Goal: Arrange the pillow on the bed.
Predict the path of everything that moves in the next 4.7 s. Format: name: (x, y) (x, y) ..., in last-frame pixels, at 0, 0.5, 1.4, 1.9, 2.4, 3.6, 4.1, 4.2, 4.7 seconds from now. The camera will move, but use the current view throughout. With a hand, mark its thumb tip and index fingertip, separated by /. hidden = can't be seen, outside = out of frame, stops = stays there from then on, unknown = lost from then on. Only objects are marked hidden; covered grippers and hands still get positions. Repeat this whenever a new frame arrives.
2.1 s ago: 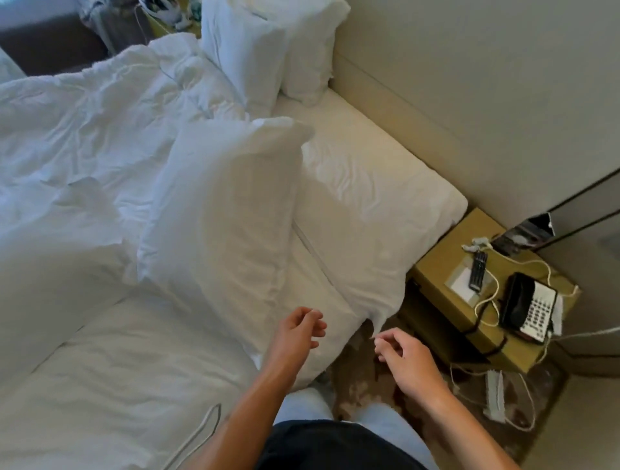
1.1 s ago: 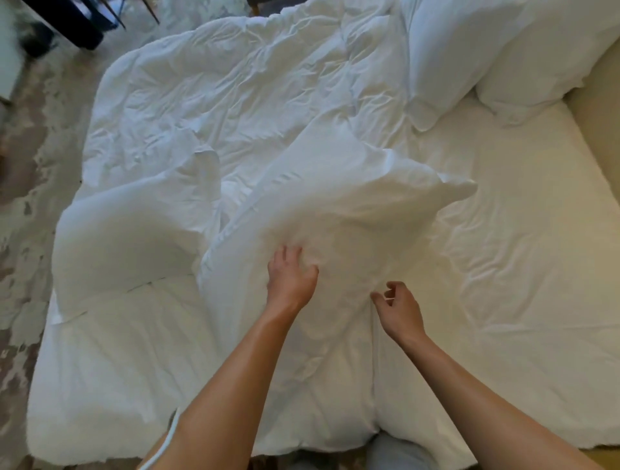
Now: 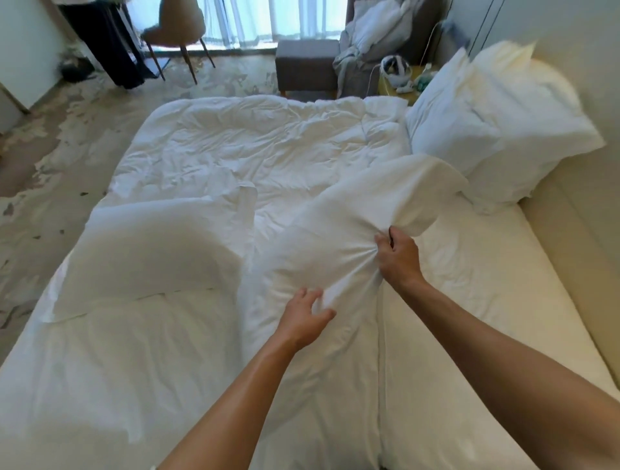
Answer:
large white pillow: (334, 262) (431, 301) (423, 382) (418, 375) (420, 371) (420, 386) (429, 388) (436, 383) (585, 401)
left hand: (333, 310)/(320, 290) (457, 334)/(442, 311) (414, 337)/(409, 341) (410, 302)/(408, 310) (414, 295)/(410, 304) (372, 324)/(365, 340) (407, 297)/(402, 314) (428, 288)/(425, 305) outside
right hand: (381, 235)/(385, 250) (448, 179)/(464, 198) (444, 351)/(454, 366) (524, 383)/(529, 388) (525, 378)/(541, 366) (555, 439)/(543, 444) outside/(619, 440) outside outside

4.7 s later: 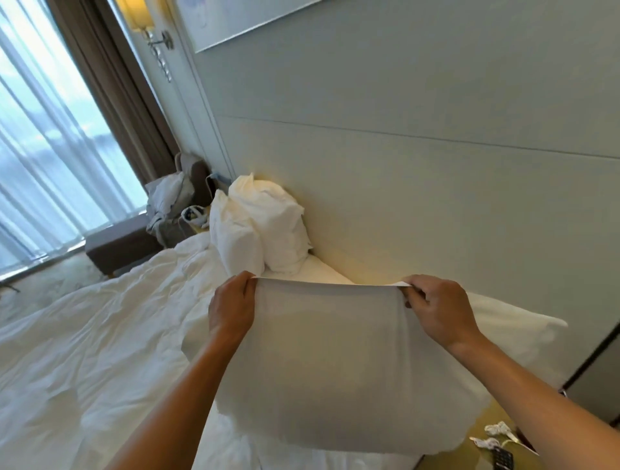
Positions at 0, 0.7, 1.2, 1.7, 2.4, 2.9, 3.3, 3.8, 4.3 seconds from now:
large white pillow: (339, 363) (374, 302) (351, 305) (361, 310) (380, 309) (368, 279) (356, 270) (354, 266) (348, 264)
left hand: (250, 277)/(256, 285) (308, 236)/(312, 244) (310, 258)/(312, 267) (291, 267)/(293, 275) (297, 223)/(301, 231) (303, 220)/(307, 227) (302, 215)/(306, 221) (319, 231)/(325, 224) (320, 226)/(320, 233)
right hand: (404, 286)/(400, 293) (426, 259)/(427, 273) (404, 284)/(402, 294) (415, 285)/(414, 295) (430, 269)/(428, 280) (421, 257)/(419, 268) (405, 246)/(401, 255) (394, 244)/(390, 252) (381, 245)/(378, 253)

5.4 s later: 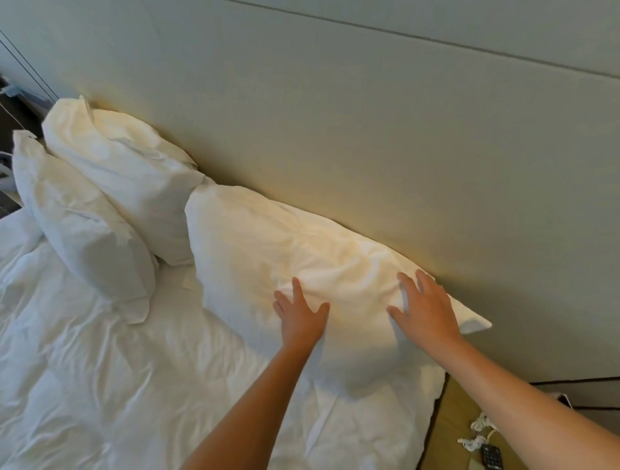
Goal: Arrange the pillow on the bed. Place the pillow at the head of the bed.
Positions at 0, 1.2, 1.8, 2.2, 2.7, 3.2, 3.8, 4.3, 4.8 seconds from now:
left hand: (326, 303)/(292, 279) outside outside unknown
right hand: (389, 306)/(402, 275) outside outside unknown

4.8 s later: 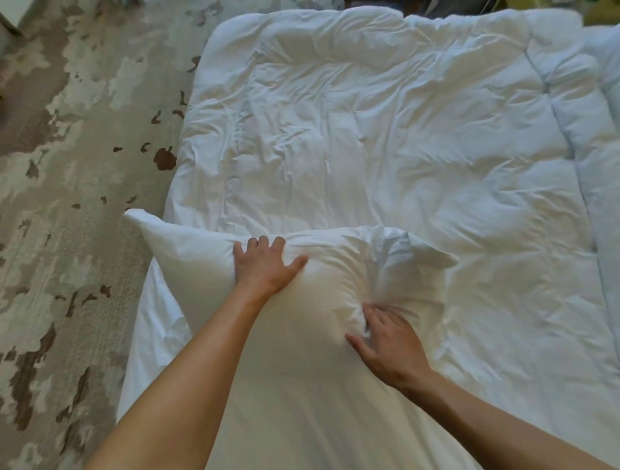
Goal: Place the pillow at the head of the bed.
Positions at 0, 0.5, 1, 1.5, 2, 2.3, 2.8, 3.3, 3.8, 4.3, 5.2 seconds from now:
smaller white pillow: (305, 296) (302, 325) (306, 349) (443, 412) outside outside outside outside outside outside outside
left hand: (304, 256)/(279, 246) (286, 351)/(264, 324) (246, 386)/(246, 391) outside outside outside outside outside unknown
right hand: (347, 334)/(364, 308) (378, 360)/(390, 301) (442, 404)/(449, 413) outside outside outside outside outside unknown

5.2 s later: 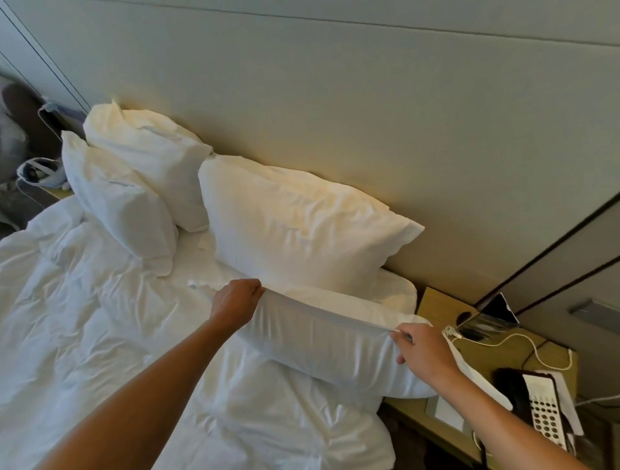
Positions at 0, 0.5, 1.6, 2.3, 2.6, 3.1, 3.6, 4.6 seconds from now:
smaller white pillow: (334, 339) (276, 325) (224, 286) (218, 311) (229, 305) (255, 275) (252, 273) (257, 275)
left hand: (259, 286)/(254, 300) (214, 263)/(209, 280) (220, 302)/(201, 295) (214, 339)/(201, 331) (219, 321)/(196, 313) (265, 283)/(241, 275) (241, 255)/(215, 254) (291, 300)/(267, 291)
right hand: (393, 333)/(394, 351) (334, 305)/(337, 321) (252, 285)/(261, 273) (216, 298)/(222, 301) (229, 277)/(238, 280) (265, 243)/(274, 246) (262, 257)/(270, 256) (321, 280)/(329, 276)

